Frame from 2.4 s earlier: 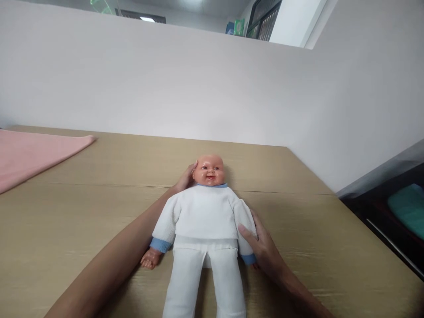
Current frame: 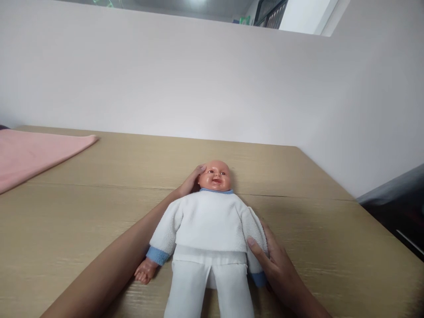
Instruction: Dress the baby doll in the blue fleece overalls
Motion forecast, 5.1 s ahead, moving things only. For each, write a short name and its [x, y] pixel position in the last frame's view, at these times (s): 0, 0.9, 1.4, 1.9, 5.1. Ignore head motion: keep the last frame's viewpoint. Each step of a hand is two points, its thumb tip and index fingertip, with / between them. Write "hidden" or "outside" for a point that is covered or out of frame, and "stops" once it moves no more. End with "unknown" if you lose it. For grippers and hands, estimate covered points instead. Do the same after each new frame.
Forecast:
baby doll in white outfit: [211, 241] outside stops
left hand: [208, 165]/[222, 173] [172, 179]/[181, 175] [98, 303]/[88, 307] outside unknown
right hand: [248, 235]/[247, 215] [268, 237]/[269, 215] unknown

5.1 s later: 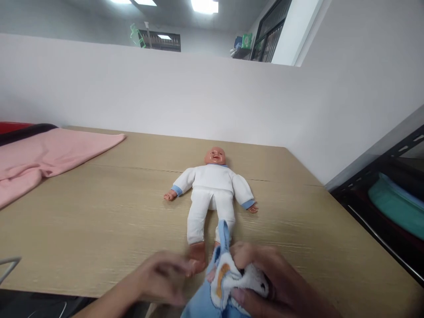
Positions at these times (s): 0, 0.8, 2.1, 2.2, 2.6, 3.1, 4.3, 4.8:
blue fleece overalls: [219, 290] [214, 251] [209, 257] [210, 256] [211, 248] [211, 237] [205, 259] [199, 260]
left hand: [174, 316]/[185, 248] [207, 240]/[210, 223] [198, 242]/[204, 246] [200, 235]/[206, 244] [192, 244]/[202, 245] [206, 244]/[208, 223] [191, 257]/[199, 231] [185, 260]/[193, 239]
right hand: [231, 284]/[229, 276] [229, 233]/[223, 222] [219, 280]/[193, 228] [219, 275]/[192, 229] [223, 232]/[208, 222] [209, 238]/[208, 212] [205, 255]/[203, 246] [205, 257]/[206, 249]

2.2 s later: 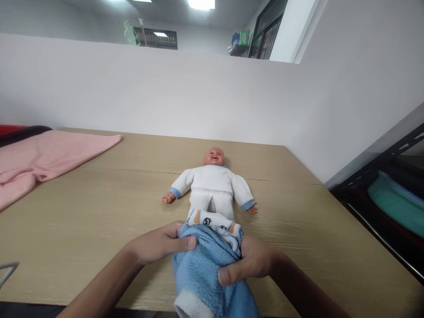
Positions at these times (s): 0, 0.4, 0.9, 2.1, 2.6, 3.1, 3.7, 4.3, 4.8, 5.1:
blue fleece overalls: [209, 263] [210, 255] [210, 242] [205, 264] [199, 265] [196, 272] [198, 268] [200, 267] [204, 259] [206, 246]
left hand: [198, 242]/[206, 249] [190, 253]/[200, 252] [205, 251]/[207, 227] [190, 262]/[199, 235] [184, 265]/[193, 243] [182, 272]/[191, 255] [187, 269]/[192, 236] [186, 270]/[186, 236] [187, 256]/[189, 230] [186, 243]/[194, 224]
right hand: [218, 286]/[191, 235] [222, 238]/[207, 225] [208, 244]/[207, 215] [205, 261]/[202, 251] [204, 262]/[205, 253] [197, 272]/[200, 256] [207, 268]/[204, 236] [214, 271]/[204, 238] [211, 260]/[207, 246] [209, 242]/[210, 240]

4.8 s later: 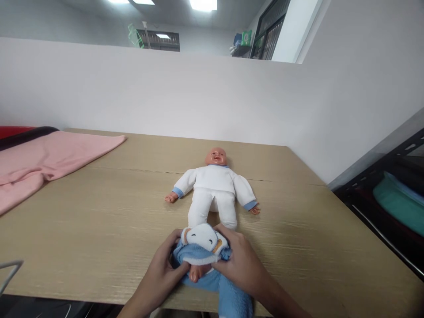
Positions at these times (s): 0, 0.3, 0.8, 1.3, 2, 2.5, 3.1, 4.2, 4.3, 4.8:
blue fleece overalls: [207, 258] [208, 245] [210, 239] [216, 239] [221, 241] [220, 236] [217, 236] [215, 233] [215, 231] [216, 229]
left hand: [190, 255]/[191, 230] [188, 242]/[196, 224] [191, 242]/[195, 221] [185, 209]/[185, 212] [224, 223]/[223, 208] [228, 217]/[229, 218] [216, 228]/[224, 226] [210, 226]/[219, 223] [212, 223]/[217, 221] [198, 234]/[218, 228]
right hand: [213, 259]/[210, 245] [211, 242]/[212, 239] [212, 246]/[207, 226] [228, 225]/[220, 214] [232, 213]/[228, 214] [235, 236]/[217, 216] [234, 222]/[223, 224] [232, 229]/[223, 232] [231, 230]/[223, 233] [241, 243]/[220, 232]

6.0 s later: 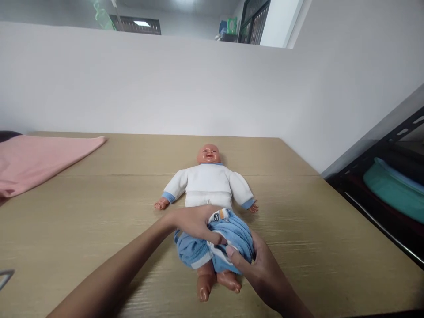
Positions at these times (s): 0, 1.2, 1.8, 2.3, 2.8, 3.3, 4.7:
blue fleece overalls: [219, 240] [223, 250] [224, 255] [220, 274] [221, 274] [227, 271] [225, 248]
left hand: [224, 247]/[238, 229] [232, 253]/[234, 243] [216, 259]/[227, 238] [216, 266]/[227, 239] [214, 267]/[229, 238] [216, 265]/[229, 239] [230, 264]/[225, 233]
right hand: [228, 245]/[225, 228] [243, 242]/[241, 223] [242, 259]/[242, 238] unknown

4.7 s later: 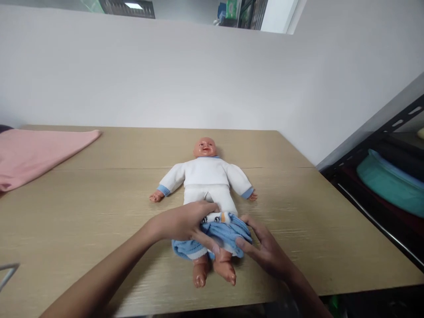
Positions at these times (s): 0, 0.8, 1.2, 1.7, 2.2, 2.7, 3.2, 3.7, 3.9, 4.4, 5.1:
blue fleece overalls: [217, 236] [209, 221] [209, 211] [209, 209] [207, 208] [207, 209] [207, 206] stops
left hand: [221, 250]/[218, 223] [182, 205]/[181, 209] [188, 185]/[185, 190] [190, 181]/[190, 185] [187, 173]/[188, 179] [190, 170]/[189, 174] [185, 175]/[186, 178] [182, 171]/[183, 177] [182, 171]/[183, 177] [181, 169]/[182, 173] [182, 170]/[184, 171]
right hand: [234, 237]/[234, 229] [225, 189]/[225, 192] [227, 182]/[228, 185] [229, 180]/[228, 185] [226, 178]/[228, 182] [217, 173]/[219, 174] [226, 177]/[226, 180] stops

